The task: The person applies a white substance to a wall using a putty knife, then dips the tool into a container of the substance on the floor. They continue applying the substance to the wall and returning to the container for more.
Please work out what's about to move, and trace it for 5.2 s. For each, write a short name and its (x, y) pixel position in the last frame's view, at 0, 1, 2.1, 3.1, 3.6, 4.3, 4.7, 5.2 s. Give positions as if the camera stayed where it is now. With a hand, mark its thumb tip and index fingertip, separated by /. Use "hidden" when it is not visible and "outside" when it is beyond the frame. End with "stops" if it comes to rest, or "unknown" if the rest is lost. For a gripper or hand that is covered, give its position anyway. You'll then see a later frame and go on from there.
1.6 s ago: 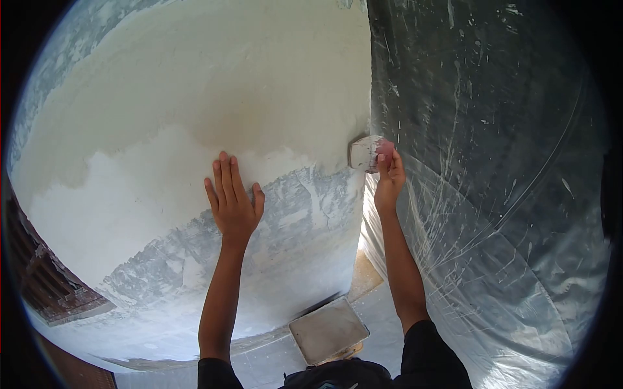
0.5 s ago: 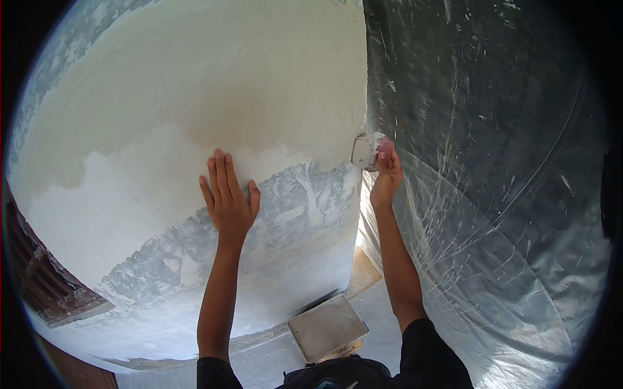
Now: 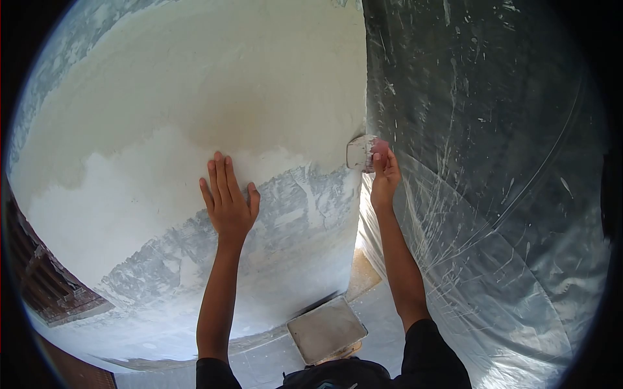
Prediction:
putty knife with red handle: (368, 154) (345, 160) (358, 150) (380, 152) (381, 155) (328, 169) (363, 152) (357, 156)
right hand: (381, 154)/(384, 144) (355, 161)/(360, 148) (364, 153)/(369, 142) (389, 154)/(393, 146) (388, 158)/(389, 151) (338, 171)/(344, 157) (374, 154)/(374, 143) (368, 156)/(369, 146)

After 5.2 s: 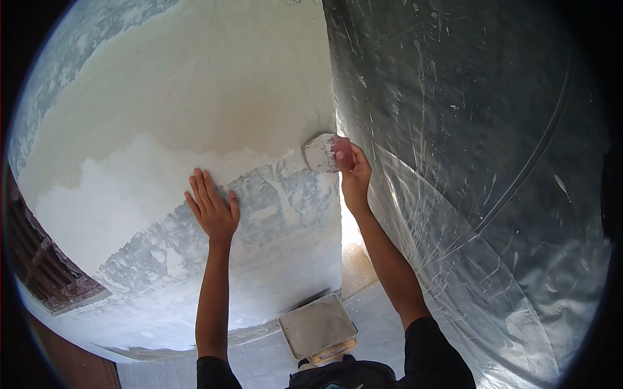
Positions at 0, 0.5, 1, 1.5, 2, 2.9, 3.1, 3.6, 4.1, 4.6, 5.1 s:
putty knife with red handle: (327, 153) (336, 151) (360, 148) (359, 182) (328, 264) (322, 335) (319, 338) (316, 342) (312, 344) (317, 342) (328, 335)
left hand: (227, 190)/(203, 172) (230, 194)/(206, 176) (229, 195)/(205, 177) (231, 211)/(211, 192) (251, 276)/(240, 256) (286, 351)/(277, 341) (290, 356)/(282, 347) (293, 358)/(285, 350) (292, 360)/(284, 353) unknown
right hand: (338, 152)/(341, 142) (343, 153)/(345, 145) (369, 148)/(370, 141) (365, 183)/(367, 178) (335, 265)/(337, 260) (326, 335)/(326, 331) (325, 337)/(321, 335) (321, 341)/(318, 339) (316, 342)/(313, 342) (320, 339)/(317, 338) (329, 331)/(327, 330)

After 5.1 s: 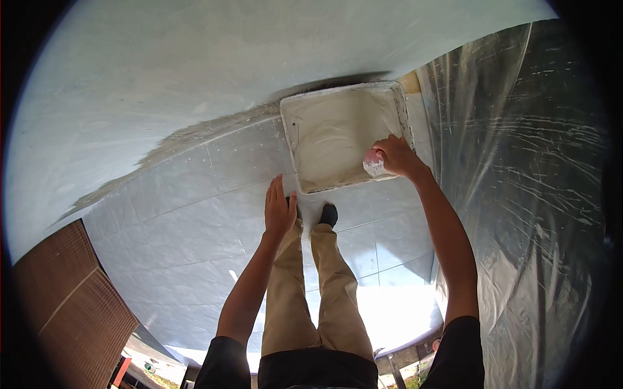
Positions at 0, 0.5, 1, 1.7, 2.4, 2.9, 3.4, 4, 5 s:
putty knife with red handle: (375, 161) (410, 152) hidden hidden hidden hidden hidden hidden hidden
left hand: (293, 194)/(280, 176) (306, 168)/(289, 132) unknown
right hand: (381, 155)/(376, 152) (422, 141)/(408, 131) unknown

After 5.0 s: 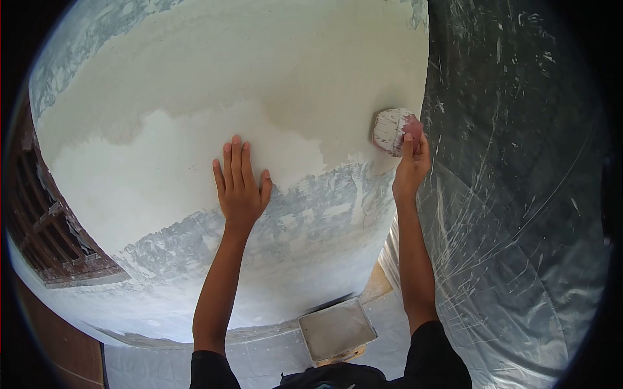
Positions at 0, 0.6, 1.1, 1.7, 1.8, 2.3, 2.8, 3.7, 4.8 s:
putty knife with red handle: (396, 131) (392, 141) (400, 144) (361, 145) (352, 142) (376, 133) (379, 137) (355, 140) (351, 148)
right hand: (405, 135)/(409, 126) (401, 146)/(405, 135) (408, 148)/(413, 139) (379, 146)/(386, 134) (367, 143)/(375, 130) (385, 137)/(392, 126) (386, 141)/(393, 129) (373, 142)/(381, 128) (373, 147)/(380, 134)

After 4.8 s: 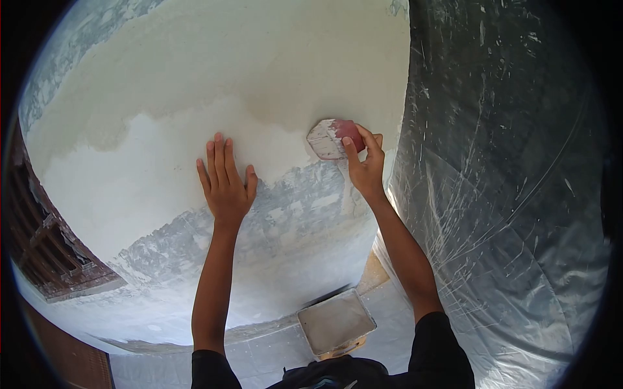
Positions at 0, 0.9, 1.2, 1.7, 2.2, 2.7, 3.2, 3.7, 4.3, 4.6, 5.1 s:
putty knife with red handle: (335, 138) (336, 147) (409, 136) (415, 140) (404, 139) (408, 112) (380, 132) (355, 138) (385, 126) (355, 138) (407, 158)
right hand: (358, 136)/(364, 122) (356, 147)/(364, 133) (412, 140)/(414, 132) (419, 143)/(422, 137) (410, 140)/(412, 133) (413, 116)/(416, 109) (389, 137)/(393, 128) (371, 141)/(377, 131) (394, 133)/(398, 124) (368, 144)/(374, 130) (415, 163)/(416, 157)

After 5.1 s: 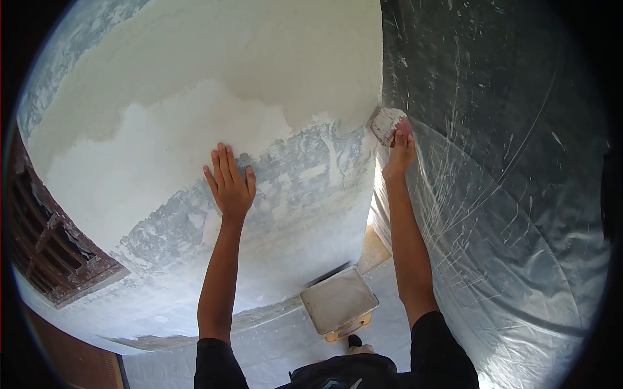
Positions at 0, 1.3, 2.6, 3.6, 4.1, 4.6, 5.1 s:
putty knife with red handle: (390, 126) (348, 297) (359, 303) (369, 300) (354, 265) (363, 195) (331, 128)
left hand: (245, 168)/(227, 148) (304, 318)/(296, 308) (315, 332)/(309, 327) (311, 329)/(304, 323) (296, 281)/(288, 267) (267, 209)/(255, 185) (250, 137)/(236, 111)
right hand: (399, 130)/(400, 125) (355, 295)/(352, 290) (364, 300)/(359, 300) (369, 292)/(368, 292) (363, 264)/(359, 256) (372, 203)/(370, 189) (341, 149)/(337, 133)

